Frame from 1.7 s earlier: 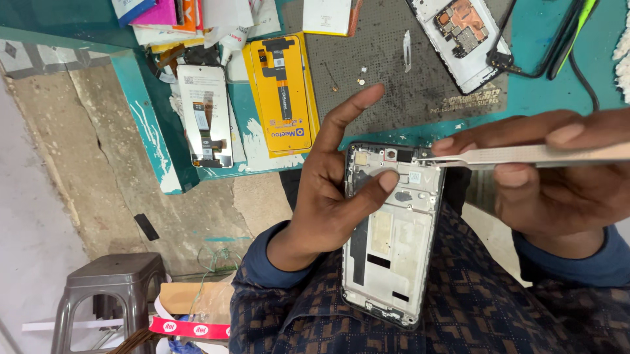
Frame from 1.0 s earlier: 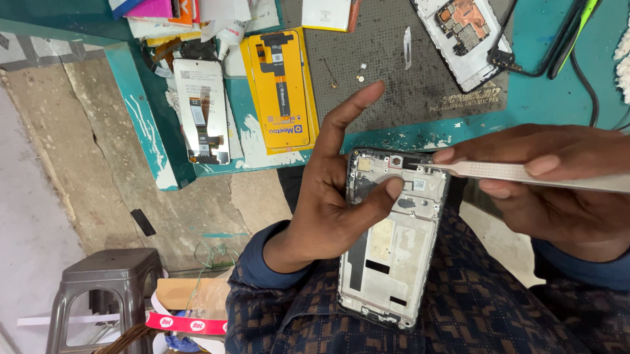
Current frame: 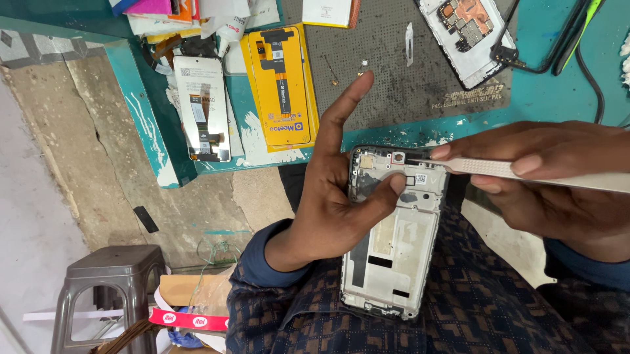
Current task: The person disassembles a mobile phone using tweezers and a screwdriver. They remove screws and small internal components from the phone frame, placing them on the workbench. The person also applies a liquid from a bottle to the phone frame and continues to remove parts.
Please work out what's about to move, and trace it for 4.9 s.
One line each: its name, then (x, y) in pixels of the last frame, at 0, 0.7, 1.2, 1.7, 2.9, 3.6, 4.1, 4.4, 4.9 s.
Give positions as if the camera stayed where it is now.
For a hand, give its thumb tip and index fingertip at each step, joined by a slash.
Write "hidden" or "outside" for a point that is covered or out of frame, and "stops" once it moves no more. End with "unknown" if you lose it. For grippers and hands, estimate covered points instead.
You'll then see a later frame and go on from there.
phone mid-frame, silver with black rim: (394, 232) (396, 238) (396, 235) (399, 235) (401, 231) (399, 225) (339, 162) (327, 166) (336, 167)
metal tweezers: (522, 171) (533, 170) (527, 178) (530, 179) (516, 198) (563, 162) (563, 61) (427, 94) (396, 93)
left hand: (398, 179)/(354, 84) (403, 186)/(392, 120) (404, 182)/(355, 87) (402, 185)/(355, 84) (407, 182)/(355, 88) (398, 175)/(338, 81) (323, 131)/(265, 84) (309, 135)/(249, 94) (318, 137)/(251, 92)
right hand: (475, 184)/(478, 159) (522, 185)/(552, 165) (514, 195)/(527, 176) (525, 213)/(542, 182) (500, 207)/(509, 198) (549, 173)/(570, 149) (520, 101)/(536, 69) (421, 126)/(429, 99) (416, 63)/(430, 56)

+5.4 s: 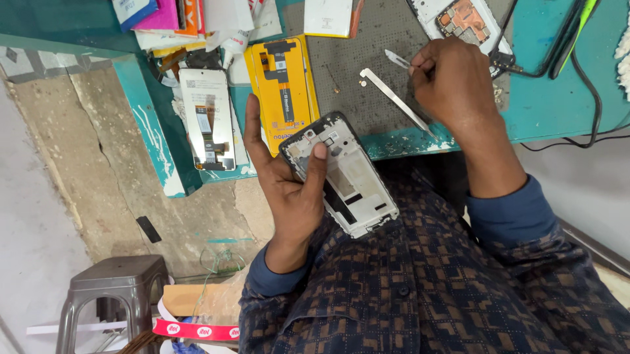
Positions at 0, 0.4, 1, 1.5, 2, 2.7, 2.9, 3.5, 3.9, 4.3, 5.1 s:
phone mid-frame, silver with black rim: (340, 175) (354, 182) (380, 202) (385, 205) (401, 202) (402, 202) (403, 200) (402, 201) (402, 202) (394, 189) (390, 170)
small scalpel blade: (401, 62) hidden hidden hidden (438, 169) (437, 164) (437, 163) (440, 158) (440, 158) (425, 145) (431, 118)
left hand: (322, 148)/(254, 104) (333, 153)/(293, 104) (366, 167)/(275, 100) (371, 172)/(277, 97) (390, 183)/(281, 128) (389, 179)/(282, 119) (393, 178)/(284, 120) (391, 175)/(285, 109) (390, 174)/(285, 108) (385, 166)/(281, 105) (384, 150)/(291, 105)
right hand: (416, 70)/(419, 66) (415, 75)/(416, 73) (418, 77)/(417, 66) (423, 59)/(431, 38) (465, 190)/(487, 182) (460, 181)/(495, 168) (458, 183)/(488, 174) (460, 168)/(497, 154) (461, 168)/(493, 154) (438, 156)/(457, 147) (444, 122)/(446, 115)

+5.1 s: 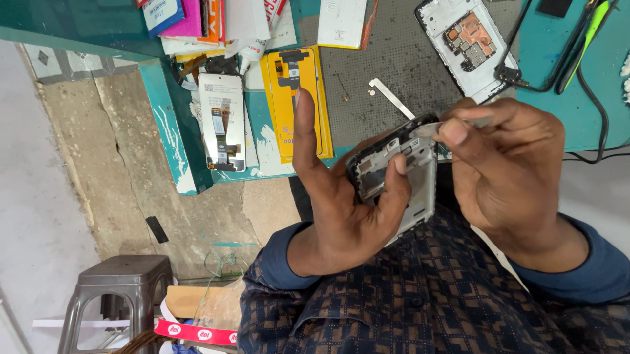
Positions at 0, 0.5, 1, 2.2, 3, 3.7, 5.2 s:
phone mid-frame, silver with black rim: (402, 179) (399, 175) (399, 180) (410, 201) (401, 193) (377, 152) (380, 149)
small scalpel blade: (445, 128) (444, 123) (452, 130) (434, 167) (427, 122) (421, 86) (421, 86)
left hand: (396, 159)/(306, 110) (395, 154)/(304, 98) (394, 156)/(294, 91) (408, 177)/(404, 138) (395, 161)/(394, 142) (379, 155)/(313, 123) (389, 149)/(309, 118)
right hand: (458, 133)/(460, 127) (460, 123)/(458, 121) (457, 136)/(470, 126) (454, 200)/(459, 191) (473, 108)/(497, 94) (404, 159)/(426, 138) (388, 134)/(411, 123)

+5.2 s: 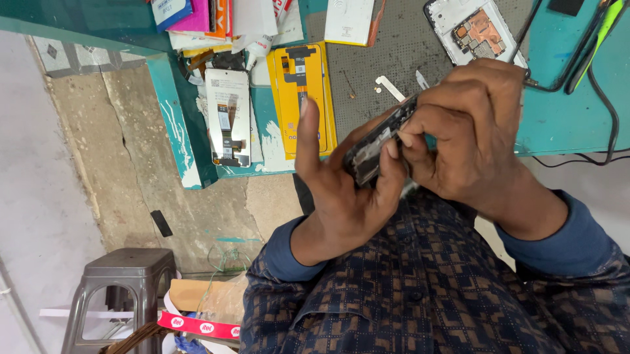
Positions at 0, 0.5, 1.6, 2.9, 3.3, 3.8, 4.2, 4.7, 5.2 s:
phone mid-frame, silver with black rim: (382, 144) (390, 155) (344, 119) (364, 141) (373, 143) (372, 152) (377, 142) stops
metal tweezers: (396, 92) (396, 92) (396, 92) (396, 92) (396, 92) (412, 69) (440, 74) stops
tiny black phone component: hidden hidden (459, 91) (411, 116) (409, 115) (397, 93) (404, 99) (412, 108) (421, 117)
left hand: (391, 144)/(314, 112) (397, 142)/(323, 97) (329, 84)/(277, 47) (353, 112)/(338, 88) (369, 116)/(349, 86) (362, 128)/(334, 95) (382, 114)/(362, 71) (371, 115)/(372, 103) (376, 113)/(377, 109)
right hand: (390, 130)/(413, 119) (398, 130)/(422, 120) (470, 93)/(461, 101) (418, 121)/(418, 118) (416, 120)/(412, 115) (403, 97)/(401, 94) (436, 98)/(430, 97) (430, 111)/(424, 111) (430, 120)/(428, 120)

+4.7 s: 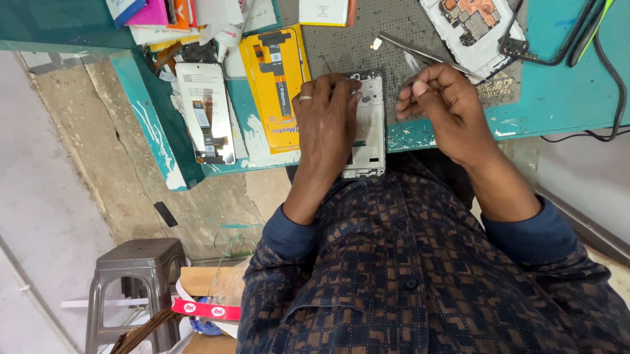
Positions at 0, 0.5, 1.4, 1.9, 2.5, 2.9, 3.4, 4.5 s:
tiny black phone component: (399, 86) (409, 96) (385, 94) (331, 100) (329, 101) (327, 102) (347, 86) (360, 83)
left hand: (356, 96)/(356, 84) (361, 95)/(361, 90) (371, 104)/(372, 93) (325, 107)/(325, 98) (321, 110)/(323, 101) (317, 109)/(320, 101) (340, 93)/(346, 84) (364, 105)/(360, 80)
right hand: (419, 88)/(413, 87) (419, 99)/(417, 98) (405, 105)/(405, 93) (381, 96)/(377, 88) (375, 96)/(375, 87) (376, 88)/(381, 81) (394, 88)/(384, 90) (388, 105)/(384, 88)

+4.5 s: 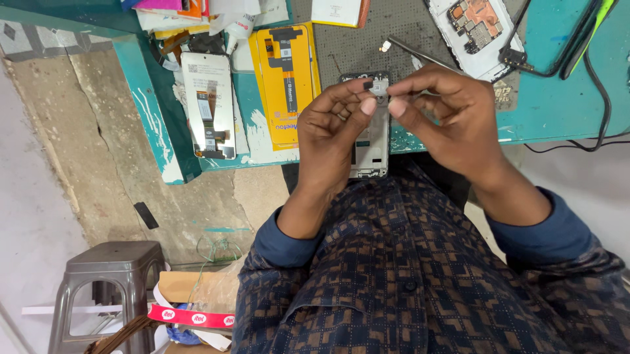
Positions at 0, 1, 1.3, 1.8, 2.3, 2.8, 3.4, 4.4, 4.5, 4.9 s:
tiny black phone component: (368, 86) (390, 101) (394, 104) (398, 105) (399, 105) (398, 106) (397, 108) (399, 102) hidden hidden
left hand: (371, 107)/(368, 83) (370, 112)/(381, 100) (376, 113)/(389, 107) (381, 115)/(394, 105) (383, 114)/(395, 106) (390, 118)/(393, 106) (386, 119)/(389, 110) (393, 119)/(396, 100) (386, 103)/(388, 77) (377, 61)/(376, 48)
right hand: (396, 108)/(393, 91) (414, 110)/(415, 103) (411, 112)/(407, 104) (413, 107)/(411, 102) (414, 109)/(413, 106) (410, 109)/(409, 102) (408, 118)/(408, 100) (406, 106)/(416, 101) (438, 91)/(446, 95) (465, 88)/(460, 91)

